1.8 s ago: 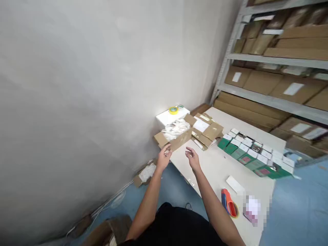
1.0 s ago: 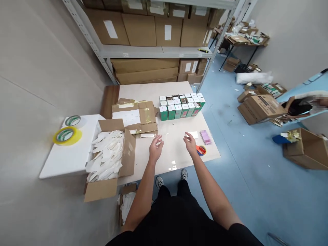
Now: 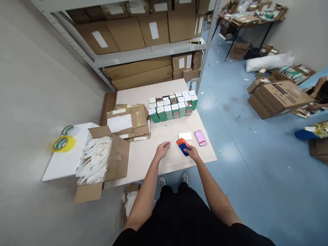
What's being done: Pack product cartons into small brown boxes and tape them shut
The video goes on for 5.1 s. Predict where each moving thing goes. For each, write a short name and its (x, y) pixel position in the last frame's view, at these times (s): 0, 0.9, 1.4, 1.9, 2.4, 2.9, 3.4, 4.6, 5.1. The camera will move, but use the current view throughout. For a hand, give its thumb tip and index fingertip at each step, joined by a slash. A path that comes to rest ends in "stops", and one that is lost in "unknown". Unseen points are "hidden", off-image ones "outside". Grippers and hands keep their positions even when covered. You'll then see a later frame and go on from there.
orange and blue tape dispenser: (183, 146) (153, 152) (125, 138) (70, 160) (65, 169) (60, 165) stops
green and white product carton: (154, 115) (154, 115) (154, 115) (154, 115) (154, 115) (154, 115) (154, 115) (153, 117) (154, 122)
left hand: (171, 144)/(171, 143) (138, 130)/(143, 132) (68, 153)/(56, 142) (8, 196)/(4, 191) outside (60, 165)/(60, 157) (121, 141)/(123, 134) (152, 121)/(152, 115) (153, 127)/(153, 121)
right hand: (184, 149)/(186, 150) (153, 155)/(155, 151) (123, 144)/(127, 141) (72, 166)/(75, 163) (65, 174)/(67, 170) (87, 155)/(88, 150) (142, 138)/(145, 133) (155, 121)/(154, 116) (156, 125)/(155, 121)

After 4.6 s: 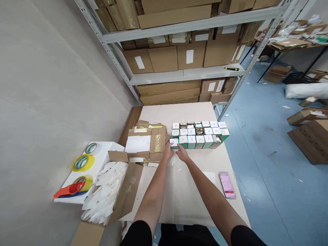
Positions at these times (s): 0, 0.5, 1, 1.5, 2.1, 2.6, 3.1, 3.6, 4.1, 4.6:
green and white product carton: (174, 144) (174, 150) (174, 173) (171, 187) (174, 189) (171, 190) (171, 189) (172, 190) stops
left hand: (173, 151)/(173, 143) (173, 158)/(174, 149) (172, 181)/(174, 172) (167, 192)/(169, 185) (172, 198)/(173, 187) (169, 199)/(171, 189) (168, 180)/(165, 173) (170, 186)/(172, 180) (170, 199)/(170, 181) unknown
right hand: (177, 152)/(176, 144) (177, 156)/(175, 149) (175, 180)/(175, 171) (170, 197)/(175, 184) (177, 203)/(176, 189) (176, 206)/(174, 192) (175, 208)/(176, 189) (173, 200)/(176, 186) (176, 188)/(176, 188) (171, 193)/(175, 188)

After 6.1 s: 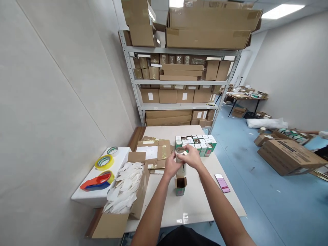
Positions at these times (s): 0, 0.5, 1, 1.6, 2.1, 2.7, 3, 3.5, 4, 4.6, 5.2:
cream bottle with metal lid: (180, 163) (183, 158) (186, 156) (183, 157) (183, 156) (186, 154) (185, 155) (185, 157) (184, 165) (181, 173) (181, 177)
left hand: (186, 160)/(182, 151) (185, 151)/(175, 138) (188, 152)/(172, 137) (188, 151)/(170, 137) (186, 150)/(173, 136) (188, 151)/(175, 135) (188, 150)/(176, 135) (187, 151)/(176, 137) (182, 154)/(183, 148) (183, 171)/(180, 162) (183, 181)/(182, 172)
right hand: (178, 154)/(182, 150) (184, 167)/(184, 151) (184, 167)/(192, 150) (182, 169)/(193, 148) (183, 169)/(192, 148) (184, 167)/(194, 149) (186, 167)/(194, 148) (186, 167)/(193, 150) (184, 176)/(191, 157) (188, 181)/(188, 180) (187, 183)/(187, 185)

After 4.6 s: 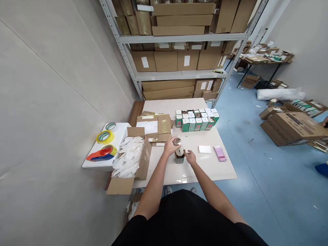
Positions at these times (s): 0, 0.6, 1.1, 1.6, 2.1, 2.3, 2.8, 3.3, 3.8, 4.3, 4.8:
green and white product carton: (179, 158) (179, 159) (179, 158) (178, 157) (179, 158) (180, 157) (180, 158) (170, 149) (165, 148) stops
cream bottle with metal lid: (178, 148) (179, 151) (179, 156) hidden hidden hidden hidden hidden hidden hidden hidden
left hand: (180, 146)/(178, 137) (181, 154)/(180, 146) (178, 154)/(175, 149) (178, 156)/(176, 151) (178, 160)/(179, 155) (178, 161)/(179, 156) (178, 162)/(180, 156) (168, 157)/(169, 147) (158, 151)/(159, 143) (109, 159)/(108, 154) (78, 183)/(77, 179)
right hand: (186, 153)/(186, 152) (185, 155)/(185, 157) (185, 156)/(186, 157) (182, 159)/(181, 156) (182, 163)/(181, 157) (183, 160)/(183, 156) (183, 161)/(182, 158) (173, 155)/(171, 149) (169, 151)/(170, 147) (123, 154)/(122, 150) (109, 159)/(107, 158)

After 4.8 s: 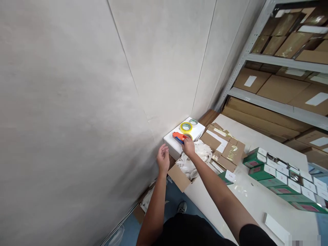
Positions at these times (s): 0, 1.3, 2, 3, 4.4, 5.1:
orange and blue tape dispenser: (181, 138) outside outside stops
small brown cardboard box with white label: (223, 145) (223, 145) (223, 145) (223, 145) (221, 139) (256, 134)
left hand: (167, 149)/(166, 144) (264, 199)/(258, 193) (287, 209)/(276, 200) (222, 144)/(221, 140) (206, 134)/(204, 130) (230, 126)/(227, 120)
right hand: (182, 144)/(181, 142) outside (289, 244)/(288, 236) (242, 164)/(242, 158) (240, 156)/(239, 155) (284, 158)/(291, 157)

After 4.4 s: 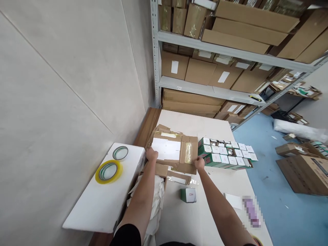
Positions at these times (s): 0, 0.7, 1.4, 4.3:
small brown cardboard box with white label: (173, 150) (200, 141) (244, 189) outside
left hand: (156, 153)/(151, 147) (174, 140)/(168, 133) (213, 192)/(204, 182) outside/(217, 239)
right hand: (196, 162)/(195, 159) (229, 160)/(233, 153) (275, 212)/(276, 206) (242, 228)/(240, 213)

